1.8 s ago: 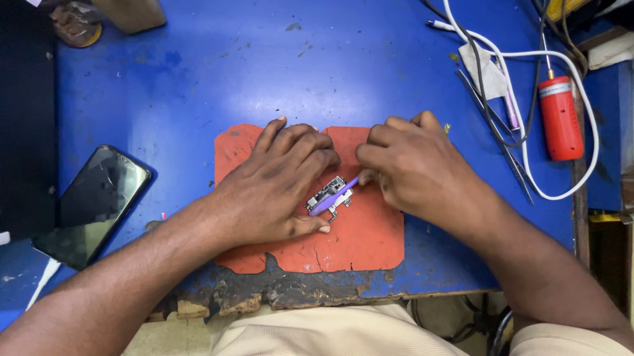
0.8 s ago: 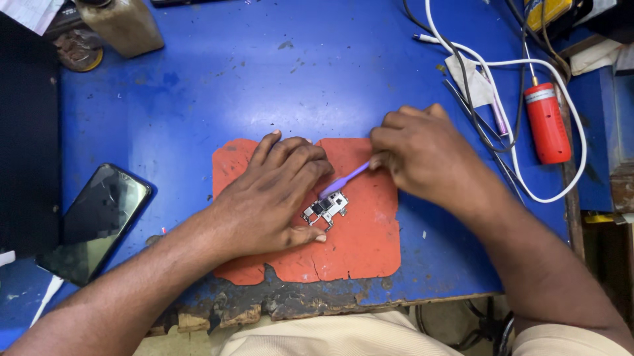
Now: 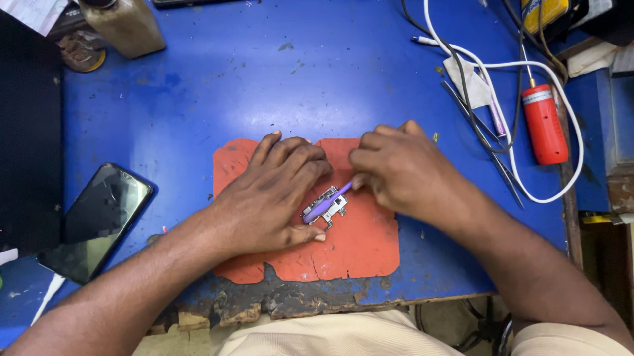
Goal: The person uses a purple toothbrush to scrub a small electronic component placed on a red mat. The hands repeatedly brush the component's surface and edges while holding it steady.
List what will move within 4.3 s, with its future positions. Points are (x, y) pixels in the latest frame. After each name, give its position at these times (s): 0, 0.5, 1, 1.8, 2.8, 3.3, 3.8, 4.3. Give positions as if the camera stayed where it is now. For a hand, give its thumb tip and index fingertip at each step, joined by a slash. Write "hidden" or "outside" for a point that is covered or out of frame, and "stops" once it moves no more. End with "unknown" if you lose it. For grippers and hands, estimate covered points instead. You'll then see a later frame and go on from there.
purple toothbrush: (340, 193) (347, 185) (353, 177) (335, 198) (341, 195) (384, 156) (393, 114) (386, 122)
left hand: (321, 240)/(325, 168) (319, 240)/(325, 171) (319, 239)/(325, 171) (319, 241)/(323, 172) (319, 237)/(324, 169) (320, 241)/(325, 166) (317, 233)/(316, 190) (324, 214)/(313, 174)
right hand: (365, 176)/(369, 174) (370, 178)/(369, 169) (370, 174)/(373, 167) (360, 181)/(360, 174) (368, 178)/(362, 175) (414, 145)/(410, 145) (400, 119)/(415, 104) (393, 124)/(405, 110)

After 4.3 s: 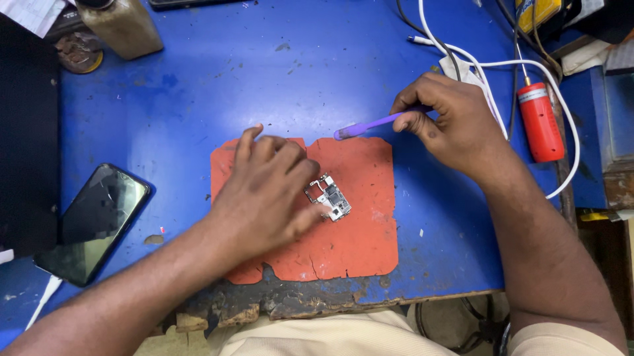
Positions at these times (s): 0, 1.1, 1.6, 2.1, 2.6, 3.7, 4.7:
purple toothbrush: (382, 121) (357, 171) (349, 182) (333, 203) (348, 177) (355, 179) (357, 175)
left hand: (322, 214)/(311, 173) (299, 192)/(319, 182) (294, 194)/(320, 181) (293, 194)/(319, 179) (297, 195)/(319, 182) (305, 195)/(321, 181) (304, 195)/(321, 181)
right hand: (390, 123)/(402, 109) (371, 160)/(369, 160) (368, 173)/(362, 174) (367, 174)/(356, 177) (369, 169)/(364, 165) (374, 172)/(362, 172) (374, 166)/(369, 166)

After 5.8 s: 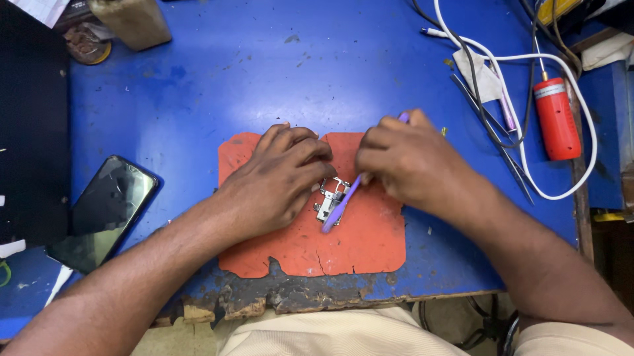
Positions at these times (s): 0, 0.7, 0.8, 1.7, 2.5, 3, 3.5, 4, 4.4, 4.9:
purple toothbrush: (353, 189) (361, 170) (366, 163) (370, 162) (354, 186) (371, 157) (354, 185) (358, 173) (348, 190) (358, 173)
right hand: (384, 167)/(374, 169) (384, 162)/(373, 162) (381, 150)/(376, 155) (384, 151)/(380, 154) (385, 162)/(374, 168) (386, 149)/(382, 153) (382, 162)/(373, 168) (383, 158)/(374, 162) (380, 169)/(369, 170) (386, 161)/(371, 163)

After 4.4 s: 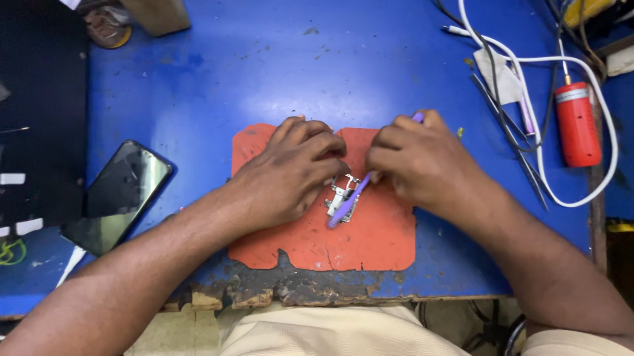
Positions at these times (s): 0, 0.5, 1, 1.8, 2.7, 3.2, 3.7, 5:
purple toothbrush: (361, 186) (372, 170) (373, 173) (360, 187) (362, 184) (376, 166) (359, 191) (361, 188)
right hand: (394, 167)/(383, 167) (401, 159)/(386, 160) (391, 164)/(381, 164) (398, 173)/(382, 167) (399, 176)/(383, 172) (393, 155)/(387, 159) (389, 167)/(381, 167) (391, 180)/(381, 176)

